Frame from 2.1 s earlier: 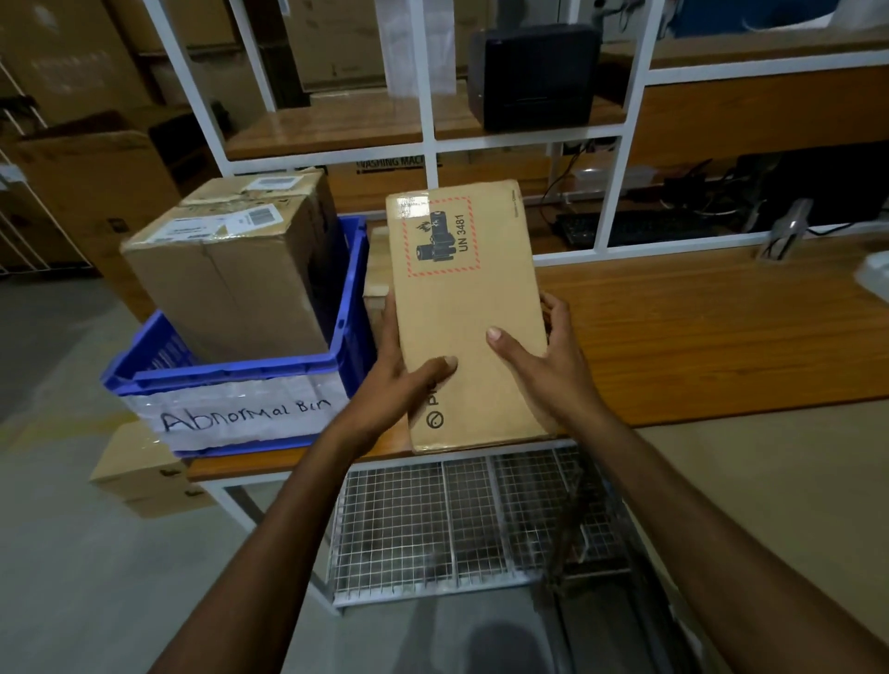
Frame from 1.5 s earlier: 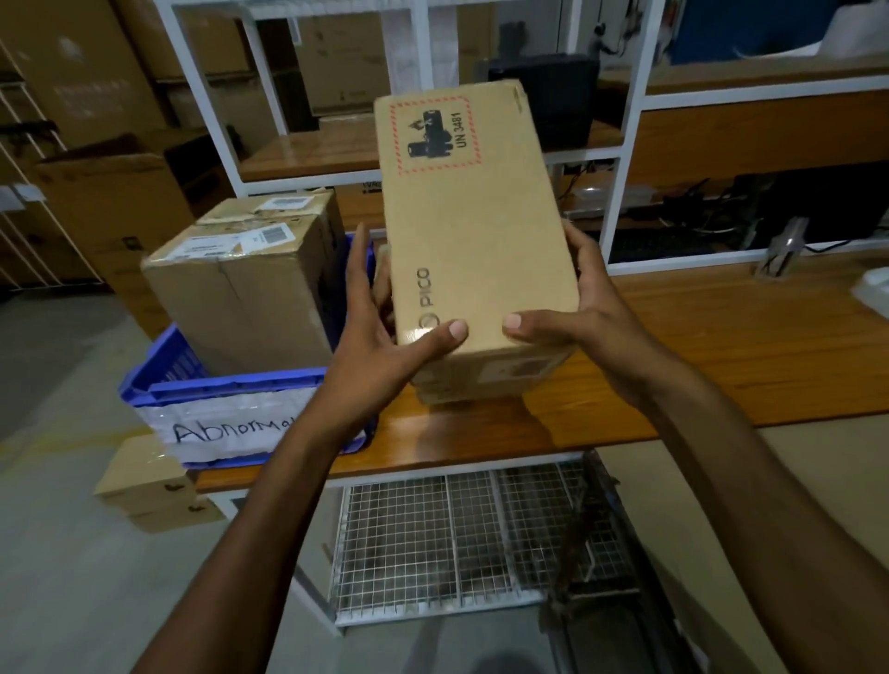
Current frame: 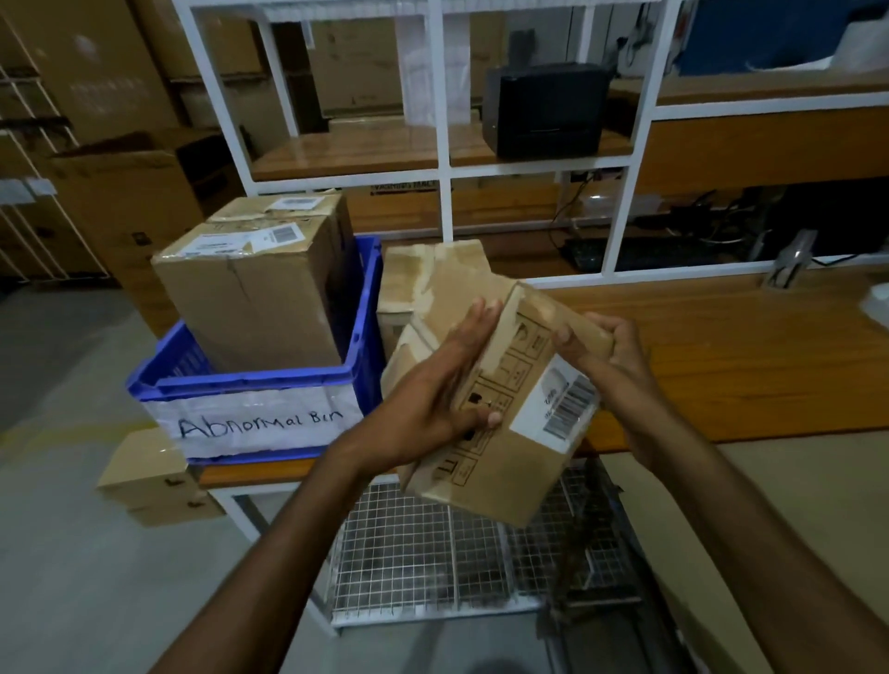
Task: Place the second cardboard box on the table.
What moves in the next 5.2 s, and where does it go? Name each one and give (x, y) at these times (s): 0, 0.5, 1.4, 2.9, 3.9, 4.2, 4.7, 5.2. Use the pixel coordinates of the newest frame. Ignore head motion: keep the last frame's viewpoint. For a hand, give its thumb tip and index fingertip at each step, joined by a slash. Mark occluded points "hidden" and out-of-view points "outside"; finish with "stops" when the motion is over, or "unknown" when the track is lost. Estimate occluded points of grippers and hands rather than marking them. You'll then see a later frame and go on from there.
brown PICO cardboard box: (497, 396) (476, 382) (428, 248) (440, 225) stops
left hand: (498, 409)/(489, 303) (443, 414)/(394, 391) (400, 303)/(368, 243) (398, 248)/(390, 220) (405, 255)/(369, 214) (405, 255)/(368, 213) (403, 257)/(367, 214) (386, 262)/(356, 221)
right hand: (550, 341)/(577, 311) (515, 379)/(545, 344) (482, 306)/(508, 215) (478, 253)/(488, 204) (461, 287)/(486, 267) (460, 288)/(482, 270) (460, 289)/(480, 269) (484, 285)/(520, 252)

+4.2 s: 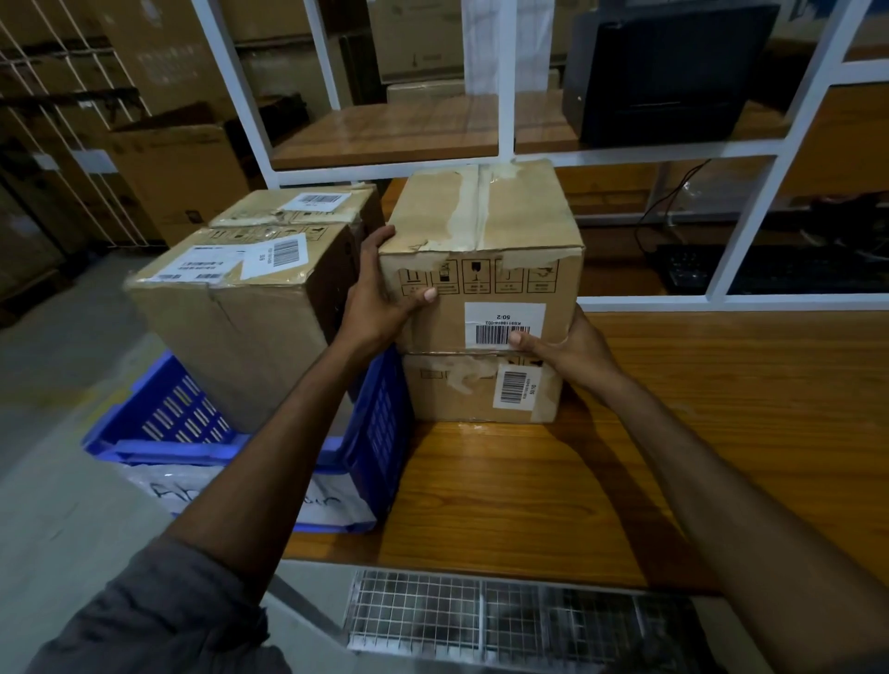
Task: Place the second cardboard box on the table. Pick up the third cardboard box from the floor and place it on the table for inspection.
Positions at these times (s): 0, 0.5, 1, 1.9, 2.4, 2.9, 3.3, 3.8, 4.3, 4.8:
brown PICO cardboard box: (482, 258) (482, 256) (488, 255) (492, 228) stops
brown PICO cardboard box: (195, 444) (195, 444) (195, 444) (195, 444) (195, 444) (195, 444) (195, 444) (195, 444) (194, 445) (158, 428)
left hand: (436, 289)/(390, 227) (433, 292)/(390, 230) (407, 303)/(370, 243) outside outside outside (93, 434)/(92, 426) (197, 461)/(189, 465) (218, 450)/(201, 463) (157, 445)/(138, 443)
right hand: (510, 335)/(545, 302) (510, 337)/(541, 302) (545, 334)/(602, 289) outside outside (38, 383)/(14, 376) (154, 390)/(149, 391) (224, 443)/(224, 441) (219, 428)/(242, 404) (176, 415)/(202, 404)

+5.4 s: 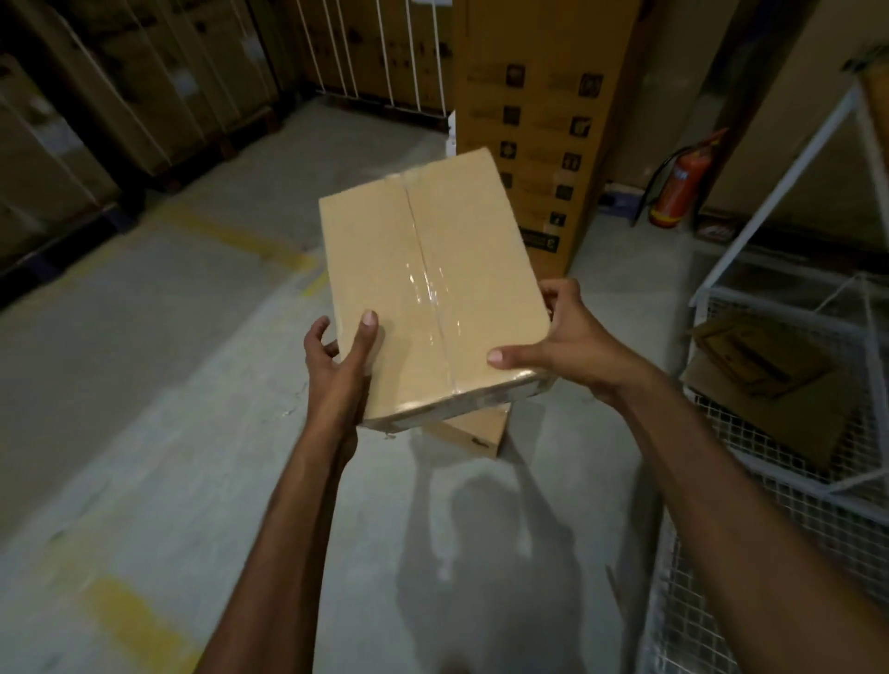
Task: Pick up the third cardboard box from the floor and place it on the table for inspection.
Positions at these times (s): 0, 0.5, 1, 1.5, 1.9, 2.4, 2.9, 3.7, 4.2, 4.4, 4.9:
brown PICO cardboard box: (433, 292) (453, 417) outside hidden hidden hidden hidden hidden hidden hidden hidden
left hand: (377, 317)/(346, 313) outside/(246, 575) unknown
right hand: (497, 363)/(534, 294) (725, 542)/(742, 386) unknown

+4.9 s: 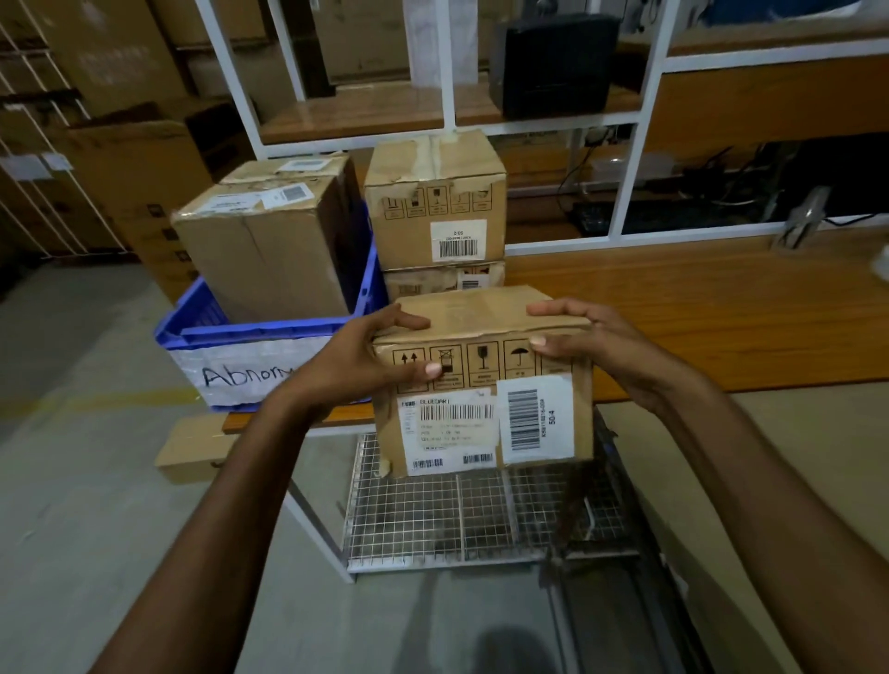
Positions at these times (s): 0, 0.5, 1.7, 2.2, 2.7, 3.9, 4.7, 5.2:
brown PICO cardboard box: (482, 382) (485, 332) (476, 313) (467, 329) (461, 312) (466, 327) (476, 317) (477, 316)
left hand: (436, 366)/(430, 323) (433, 278)/(388, 237) (443, 333)/(375, 281) (424, 268)/(376, 244) (437, 368)/(384, 311) (427, 319)/(391, 260) (447, 339)/(420, 259) (444, 304)/(424, 270)
right hand: (531, 345)/(527, 312) (517, 258)/(546, 240) (511, 300)/(563, 237) (501, 265)/(546, 230) (493, 344)/(535, 298) (531, 343)/(544, 275) (513, 302)/(567, 236) (543, 256)/(547, 223)

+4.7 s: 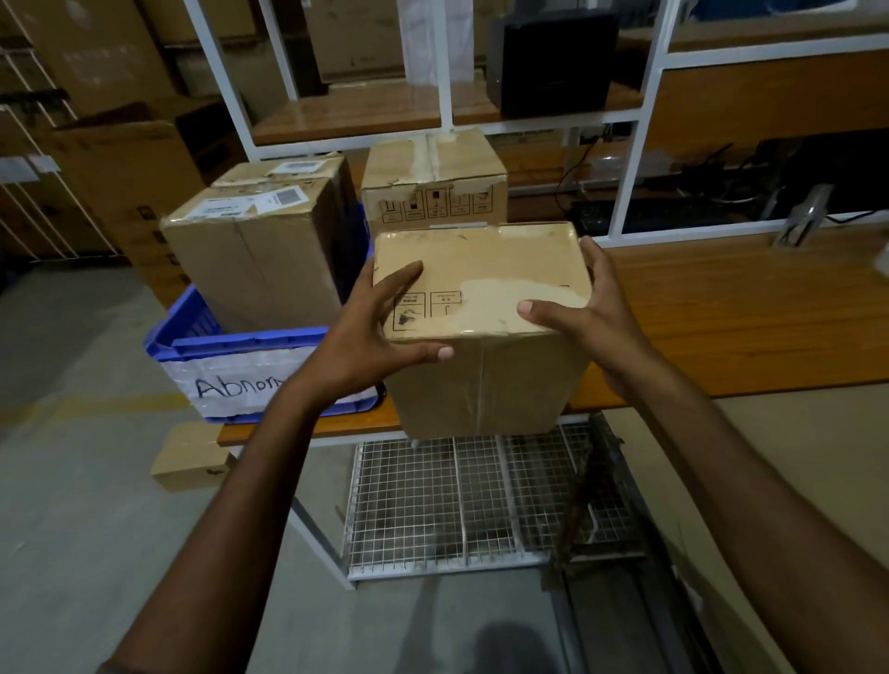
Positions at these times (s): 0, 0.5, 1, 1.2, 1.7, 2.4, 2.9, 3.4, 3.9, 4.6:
brown PICO cardboard box: (482, 327) (482, 324) (474, 331) (480, 333) (507, 342) (490, 316) (496, 289) (506, 372) (517, 314) (488, 315)
left hand: (454, 352)/(422, 266) (447, 313)/(426, 277) (467, 302)/(424, 258) (456, 267)/(410, 256) (461, 228)/(424, 225) (477, 330)/(436, 292) (473, 332)/(441, 298) (468, 280)/(435, 240) (464, 273)/(427, 234) (459, 298)/(419, 245)
right hand: (520, 310)/(575, 240) (550, 262)/(553, 226) (562, 239)/(561, 238) (561, 253)/(566, 255) (538, 221)/(564, 211) (512, 310)/(544, 284) (523, 318)/(550, 286) (538, 299)/(549, 270) (537, 271)/(556, 238) (515, 285)/(550, 248)

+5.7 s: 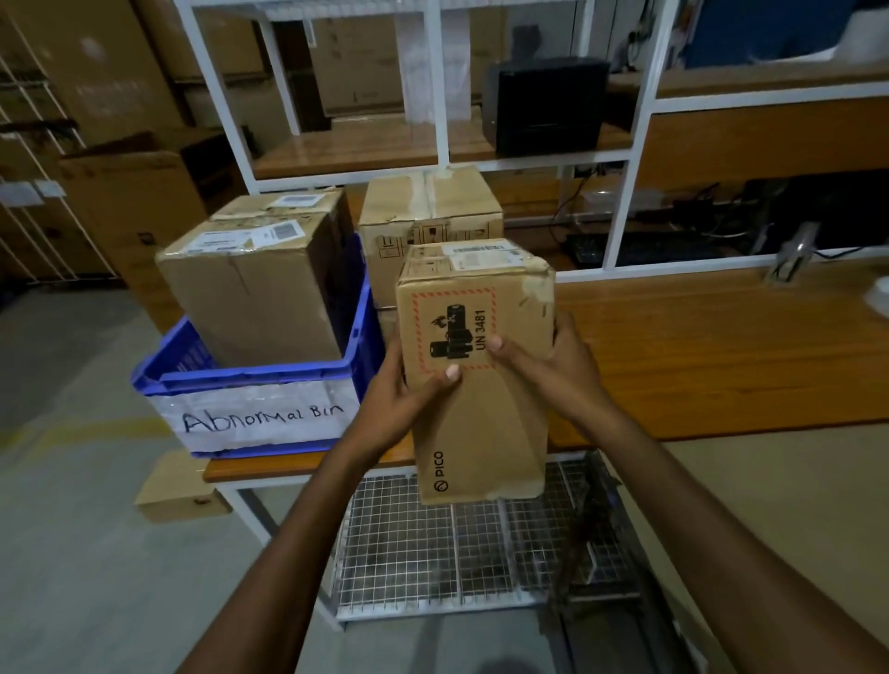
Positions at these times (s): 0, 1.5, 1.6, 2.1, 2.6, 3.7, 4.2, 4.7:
brown PICO cardboard box: (476, 372) (475, 324) (475, 335) (468, 355) (480, 378) (611, 391) (602, 321) (587, 312)
left hand: (457, 366)/(427, 320) (465, 412)/(399, 280) (448, 378)/(406, 281) (413, 357)/(361, 352) (430, 366)/(400, 360) (586, 432)/(580, 358) (591, 353)/(588, 312) (576, 337)/(573, 306)
right hand: (490, 340)/(530, 307) (493, 392)/(525, 328) (512, 378)/(531, 338) (531, 410)/(561, 346) (534, 417)/(568, 353) (674, 351)/(665, 321) (662, 303)/(656, 280) (636, 299)/(633, 278)

